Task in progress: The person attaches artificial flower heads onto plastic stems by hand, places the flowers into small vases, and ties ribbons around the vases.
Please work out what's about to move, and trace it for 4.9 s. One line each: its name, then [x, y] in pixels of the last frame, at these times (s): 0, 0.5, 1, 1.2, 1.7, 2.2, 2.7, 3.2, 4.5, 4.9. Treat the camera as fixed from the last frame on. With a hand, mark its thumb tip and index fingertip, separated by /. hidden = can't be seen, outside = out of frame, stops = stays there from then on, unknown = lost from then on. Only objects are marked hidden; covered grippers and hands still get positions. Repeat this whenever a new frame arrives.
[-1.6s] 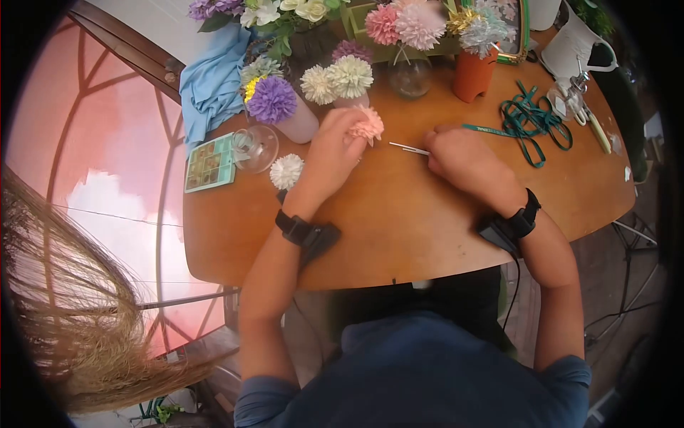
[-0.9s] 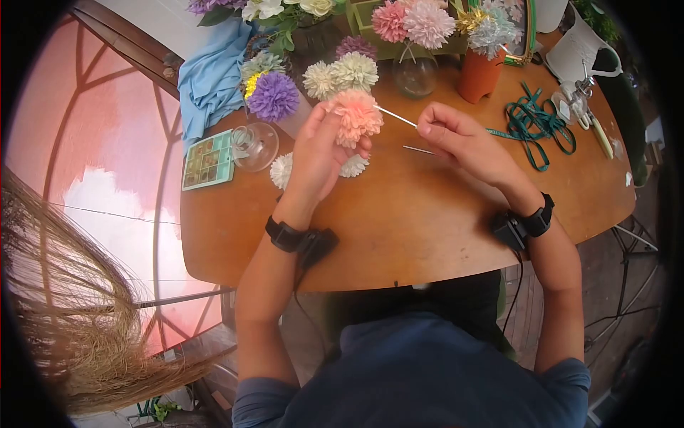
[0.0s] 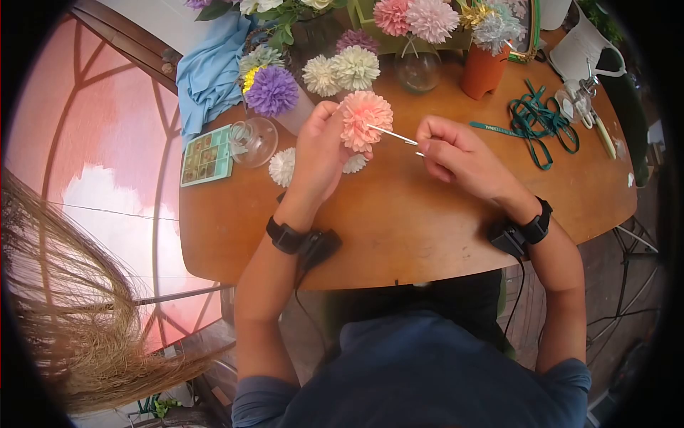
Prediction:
peach flower head: [364, 120] [366, 120] [365, 120] [372, 123] [409, 81] [410, 72] [386, 87] [381, 115] [395, 107] [413, 130]
white flower head: [355, 162] [355, 162] [355, 162] [355, 162] [355, 162] [375, 135] [381, 139] [384, 147] [413, 128] [435, 151]
white flower head: [283, 167] [283, 167] [283, 167] [283, 167] [283, 167] [283, 167] [283, 167] [283, 167] [283, 167] [315, 154]
bunch of white plastic stems: [404, 139] [405, 136] [406, 139] [406, 140] [428, 122] [421, 126] [415, 133] [406, 137] hidden hidden
left hand: [339, 108]/[353, 107] [340, 109]/[355, 107] [356, 113]/[358, 114] [363, 118]/[365, 117] [359, 140]/[357, 120] [375, 127]/[376, 116] [384, 133]/[375, 121] [393, 147]/[383, 128] [390, 138]/[387, 124] [322, 161]/[317, 138]
right hand: [422, 148]/[427, 156] [422, 144]/[425, 153] [420, 143]/[425, 155] [418, 142]/[426, 155] [421, 124]/[426, 138] [415, 140]/[413, 145] [410, 145]/[409, 153] [402, 147]/[403, 161] [432, 132]/[424, 116] [449, 148]/[450, 148]

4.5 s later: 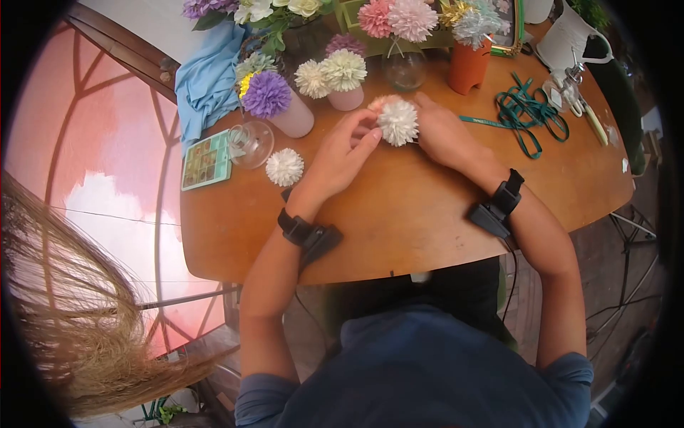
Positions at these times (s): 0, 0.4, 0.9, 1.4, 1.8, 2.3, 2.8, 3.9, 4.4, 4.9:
peach flower head: [383, 105] [401, 126] [395, 115] [405, 95] [405, 94] [406, 93] [402, 91] [378, 117] [378, 96] hidden
white flower head: [398, 122] [418, 142] [439, 124] [450, 99] [448, 98] [447, 97] [443, 101] [422, 122] [441, 113] [441, 142]
white flower head: [284, 167] [312, 152] [349, 134] [353, 124] [353, 125] [351, 123] [348, 118] [384, 138] [383, 125] [413, 162]
bunch of white plastic stems: hidden hidden [380, 133] [396, 132] [397, 131] [396, 129] [390, 127] [416, 173] [417, 163] [425, 187]
left hand: [377, 134]/[375, 121] [314, 157]/[309, 137] [343, 143]/[342, 118] [339, 125]/[348, 103] [343, 127]/[345, 106] [343, 127]/[343, 107] [343, 127]/[336, 106] [369, 158]/[373, 137] [367, 146]/[373, 113] [416, 177]/[429, 130]
right hand: [419, 127]/[412, 113] [436, 141]/[437, 141] [413, 148]/[400, 129] [414, 127]/[424, 127] [413, 126]/[424, 128] [414, 128]/[426, 131] [405, 130]/[418, 139] [396, 145]/[389, 166] [408, 154]/[403, 161] [401, 181]/[400, 196]

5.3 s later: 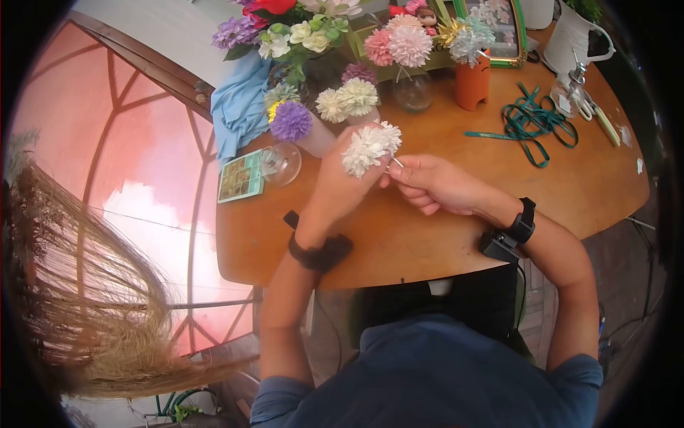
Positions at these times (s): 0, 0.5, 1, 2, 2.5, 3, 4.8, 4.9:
white flower head: [381, 139] [363, 159] hidden hidden hidden hidden hidden hidden
white flower head: [362, 153] [350, 177] [219, 139] [232, 115] [227, 132] stops
bunch of white plastic stems: [398, 163] [377, 193] [245, 154] [258, 142] [249, 149] stops
left hand: [380, 156]/[374, 131] [350, 161]/[359, 156] [225, 132]/[222, 128] [240, 113]/[232, 113] [233, 128]/[228, 127] [237, 131]/[228, 123] [231, 133]/[230, 126] [230, 134]/[230, 127]
right hand: [394, 168]/[390, 188] [385, 195]/[386, 210] [386, 212]/[389, 224] [386, 220]/[390, 227] stops

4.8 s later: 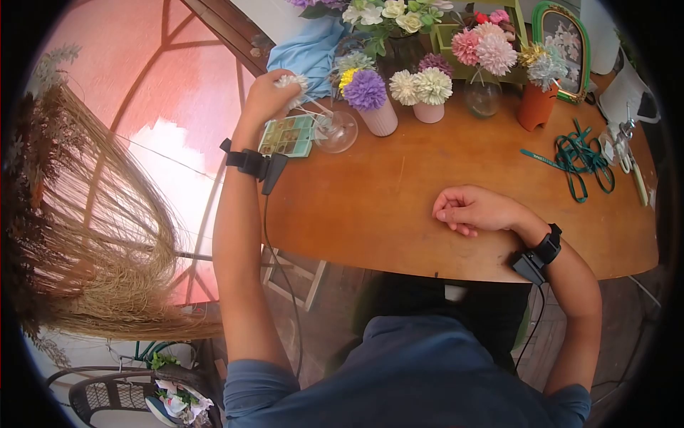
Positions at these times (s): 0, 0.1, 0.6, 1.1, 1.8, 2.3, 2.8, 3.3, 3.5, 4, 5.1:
white flower head: [292, 86] [290, 86] [323, 93] [326, 102] [329, 113] stops
bunch of white plastic stems: [314, 109] [314, 110] [331, 121] hidden hidden hidden hidden hidden hidden hidden hidden
tall pink vase with purple, yellow and pale green flowers: [378, 114] [378, 114] [378, 114] [378, 114] [383, 109] [434, 172] [436, 176] [439, 179] [434, 183] stops
green ribbon: [575, 153] [575, 153] [575, 153] [575, 153] [575, 153] [575, 153] [567, 153] [568, 152] [529, 150] [474, 139] [446, 203]
left hand: [297, 87]/[296, 81] [295, 87]/[294, 82] [331, 99]/[324, 88] [346, 112]/[342, 101] [396, 109]/[365, 91] [452, 183]/[444, 159] [451, 182]/[444, 159] [425, 189]/[426, 146] [401, 157]/[408, 128] [419, 108]/[432, 106] [442, 218]/[444, 211]
right hand: [440, 216]/[441, 222] [440, 216]/[441, 222] [442, 215]/[441, 222] [442, 216]/[442, 222] [441, 217]/[442, 223] [459, 216]/[459, 218] [566, 144]/[571, 143] [568, 122]/[568, 129] [519, 129]/[521, 134] [447, 108]/[447, 113] [447, 188]/[442, 192]

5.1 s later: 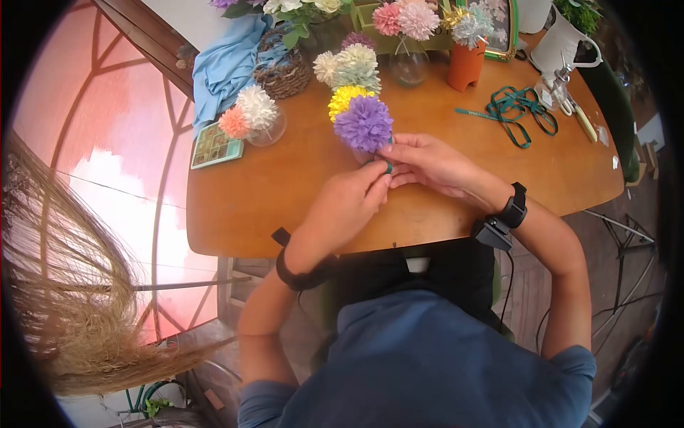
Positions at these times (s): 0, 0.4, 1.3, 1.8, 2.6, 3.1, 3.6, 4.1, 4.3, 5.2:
green ribbon: [387, 167] [380, 165] [390, 153] [391, 160] [402, 129] [394, 136] [391, 141] [383, 152] stops
left hand: [385, 183]/[387, 177] [382, 185]/[378, 179] [372, 172]/[382, 157] [387, 183]/[384, 155] [354, 158]/[356, 161] [346, 153]/[350, 156] [389, 172]/[388, 170] [382, 174]/[376, 157] [390, 172]/[388, 159] [383, 164]/[398, 157]
right hand: [385, 152]/[380, 158] [390, 164]/[389, 162] [393, 149]/[394, 155] [391, 157]/[394, 168] [400, 117]/[397, 121] [392, 130]/[389, 127] [382, 148]/[387, 150] [390, 150]/[390, 146] [397, 150]/[395, 147] [393, 147]/[396, 154]

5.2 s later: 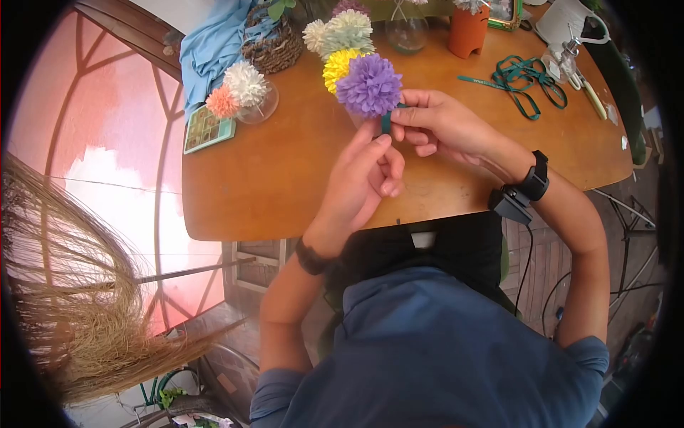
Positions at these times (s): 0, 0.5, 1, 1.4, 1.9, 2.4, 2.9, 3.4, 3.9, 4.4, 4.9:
tall pink vase with purple, yellow and pale green flowers: [366, 116] [366, 116] [366, 116] [366, 116] [366, 116] [366, 116] [366, 116] [321, 94] [287, 83] stops
green ribbon: [386, 121] [391, 117] [397, 116] [404, 118] [401, 113] [394, 117] [387, 105] [292, 83] stops
short pink vase with cream and mauve flowers: [346, 34] [346, 34] [346, 34] [346, 34] [346, 34] [346, 34] [346, 34] [346, 34] [346, 34] [330, 48] [382, 85]
left hand: [383, 135]/[399, 127] [377, 129]/[392, 113] [379, 127]/[394, 106] [397, 133]/[402, 114] [392, 128]/[397, 108] [384, 120]/[393, 117] [347, 118]/[350, 115] [330, 152]/[334, 148] [336, 167]/[339, 164] [337, 169]/[340, 166] [349, 160]/[341, 138]
right hand: [393, 115]/[397, 123] [401, 101]/[405, 114] [407, 99]/[410, 110] [410, 112]/[416, 124] [407, 111]/[419, 124] [399, 114]/[412, 127] [408, 94]/[409, 125] [318, 113]/[325, 80] [324, 105]/[330, 82] [334, 59]/[340, 41] [399, 99]/[384, 80]

